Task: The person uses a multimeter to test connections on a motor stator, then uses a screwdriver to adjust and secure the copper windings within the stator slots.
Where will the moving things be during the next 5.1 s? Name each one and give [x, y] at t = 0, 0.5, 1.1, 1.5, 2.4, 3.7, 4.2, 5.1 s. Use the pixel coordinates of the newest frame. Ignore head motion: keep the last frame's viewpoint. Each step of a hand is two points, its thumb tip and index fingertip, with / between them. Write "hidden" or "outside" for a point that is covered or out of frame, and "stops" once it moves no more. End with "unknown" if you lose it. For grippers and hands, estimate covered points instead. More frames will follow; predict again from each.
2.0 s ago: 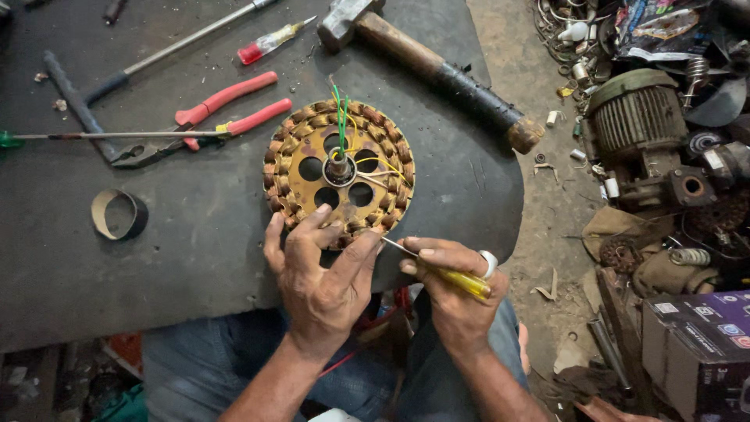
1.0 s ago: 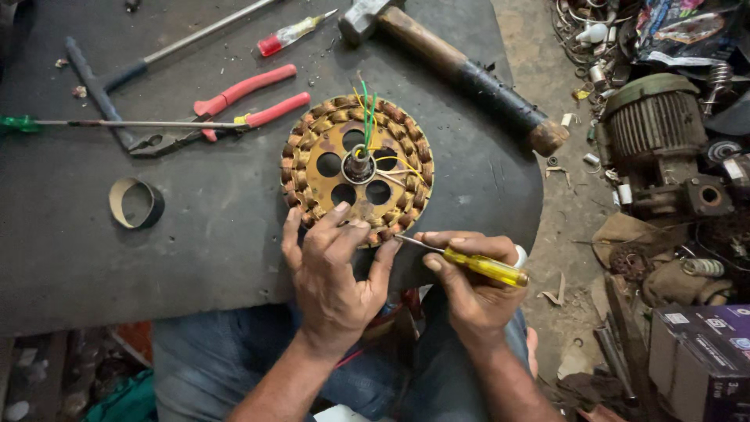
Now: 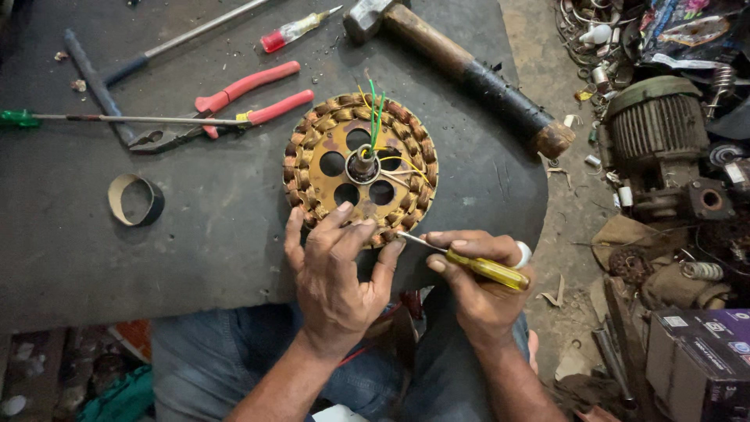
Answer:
yellow-handled screwdriver: [468, 261] [460, 266] [461, 269] [463, 267] hidden [442, 180] [436, 201] [435, 199]
left hand: [397, 246]/[369, 225] [396, 244]/[369, 224] [398, 245]/[371, 226] [397, 243]/[384, 228] [405, 214]/[408, 201] [380, 209]/[343, 196] [382, 241]/[333, 230] [387, 242]/[336, 232]
right hand: [438, 260]/[459, 246] [432, 263]/[449, 252] [431, 264]/[452, 253] [433, 262]/[454, 252] [433, 234]/[445, 224] [417, 182]/[501, 134] [413, 212]/[474, 156] [411, 211]/[467, 151]

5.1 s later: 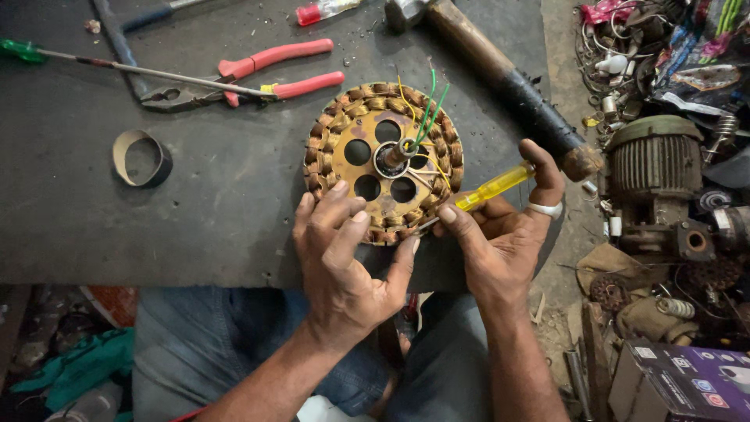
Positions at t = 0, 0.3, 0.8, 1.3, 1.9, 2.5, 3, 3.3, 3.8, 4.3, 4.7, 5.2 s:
yellow-handled screwdriver: [476, 197] [475, 198] [473, 196] [471, 195] [473, 195] [497, 242] [489, 280] [486, 275] [484, 273] [484, 273] [483, 274] [480, 278]
left hand: [411, 240]/[362, 218] [411, 240]/[363, 221] [412, 242]/[365, 219] [410, 241]/[366, 221] [412, 244]/[366, 220] [414, 240]/[372, 215] [421, 247]/[383, 211] [420, 248]/[376, 213] [417, 248]/[373, 214] [417, 247]/[375, 214] [415, 246]/[376, 216] [417, 251]/[412, 233]
right hand: [445, 207]/[527, 146] [445, 208]/[528, 151] [442, 206]/[522, 146] [439, 208]/[518, 141] [442, 205]/[524, 140] [463, 239]/[496, 224] [457, 275]/[483, 267] [454, 271]/[479, 261] stops

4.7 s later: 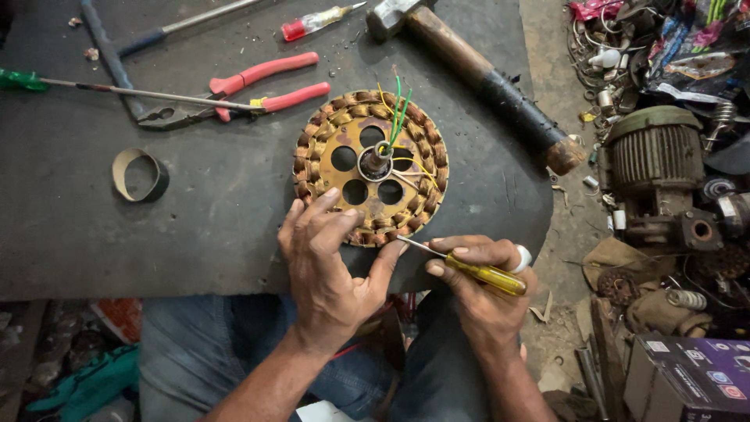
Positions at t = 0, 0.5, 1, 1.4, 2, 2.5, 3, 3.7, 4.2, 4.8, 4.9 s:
yellow-handled screwdriver: [466, 266] [464, 270] [465, 270] [466, 272] [465, 274] [463, 273] [465, 281] [484, 220] [455, 189] stops
left hand: [398, 243]/[353, 217] [400, 248]/[392, 230] [403, 245]/[392, 232] [404, 246]/[394, 231] [399, 247]/[385, 227] [399, 248]/[392, 234] [397, 250]/[404, 238] [399, 245]/[366, 222] [398, 241]/[355, 220] stops
right hand: [438, 267]/[458, 255] [436, 265]/[458, 257] [435, 265]/[459, 256] [433, 267]/[457, 257] [433, 270]/[458, 262] [432, 269]/[455, 260] [439, 272]/[458, 264] [452, 226]/[557, 178] [425, 205]/[508, 138] [422, 203]/[501, 134] [419, 202]/[494, 131]

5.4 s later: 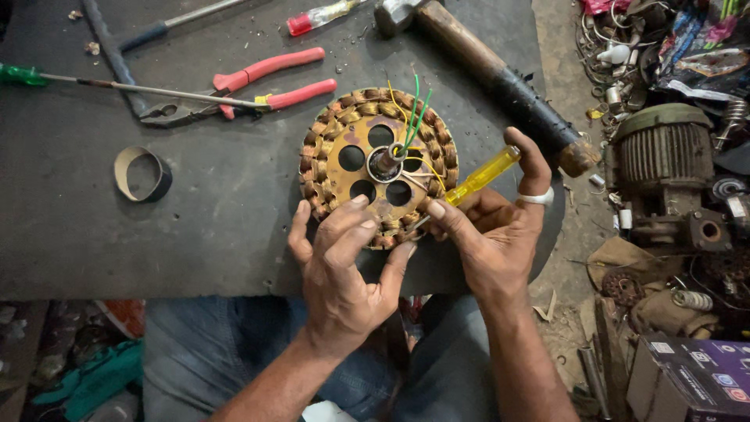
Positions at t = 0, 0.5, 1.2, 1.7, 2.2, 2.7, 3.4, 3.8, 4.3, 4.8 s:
yellow-handled screwdriver: [465, 189] [466, 189] [462, 188] [462, 186] [461, 188] [502, 266] [485, 261] stops
left hand: [409, 247]/[370, 226] [408, 245]/[370, 228] [408, 246]/[369, 229] [409, 247]/[371, 228] [407, 244]/[371, 227] [414, 246]/[373, 226] [414, 244]/[374, 225] [414, 245]/[376, 224] [414, 243]/[378, 224] [413, 247]/[401, 233]
right hand: [431, 205]/[512, 134] [435, 204]/[515, 134] [429, 204]/[508, 129] [431, 202]/[508, 128] [430, 207]/[507, 130] [470, 262]/[501, 249] [455, 264]/[470, 249] stops

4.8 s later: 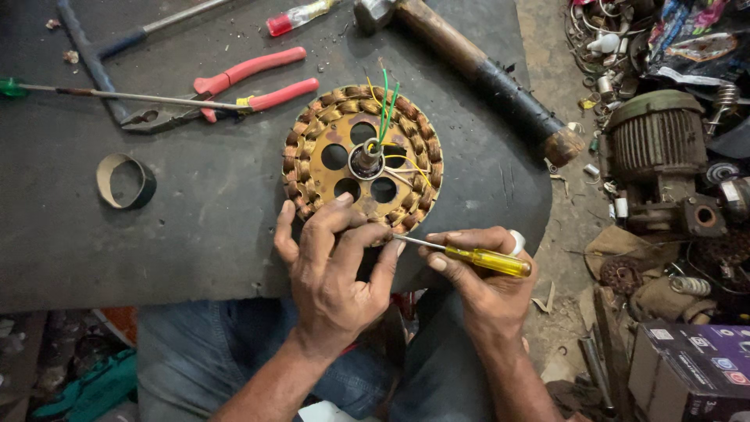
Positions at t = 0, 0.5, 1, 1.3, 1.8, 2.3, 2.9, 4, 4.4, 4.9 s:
yellow-handled screwdriver: [466, 254] [467, 260] [461, 289] [445, 295] [480, 241] [449, 185] [447, 179] [445, 175] [443, 177] [457, 186]
left hand: [396, 245]/[383, 232] [394, 249]/[396, 236] [390, 247]/[399, 236] [387, 250]/[395, 239] [395, 244]/[364, 227] [390, 240]/[354, 227] stops
right hand: [438, 258]/[453, 241] [436, 263]/[454, 246] [429, 271]/[445, 260] [431, 266]/[431, 267] [454, 238]/[539, 204] [416, 200]/[500, 128] [413, 196]/[489, 119] [410, 196]/[476, 120] [408, 199]/[473, 120] [432, 206]/[496, 141]

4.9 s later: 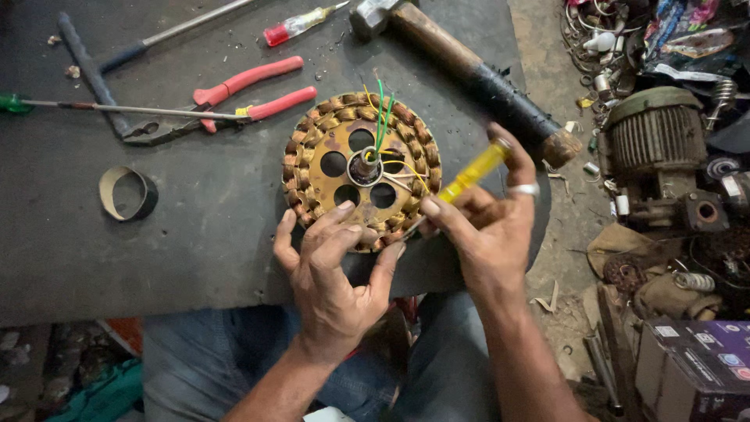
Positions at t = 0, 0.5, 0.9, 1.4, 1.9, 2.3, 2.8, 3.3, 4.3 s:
yellow-handled screwdriver: [457, 188] [473, 270] [470, 264] [469, 266] [470, 273] [461, 296] [475, 278] [453, 186] [441, 180]
left hand: [396, 246]/[357, 232] [398, 247]/[361, 234] [398, 246]/[359, 234] [397, 248]/[362, 234] [396, 253]/[402, 239] [392, 252]/[399, 239] [398, 251]/[378, 220] [394, 247]/[362, 231] [393, 247]/[358, 231]
right hand: [432, 208]/[494, 142] [439, 269]/[456, 254] [438, 265]/[455, 250] [438, 268]/[454, 253] [433, 274]/[450, 256] [430, 278]/[437, 271] [439, 264]/[464, 254] [417, 205]/[508, 125] [411, 201]/[481, 125]

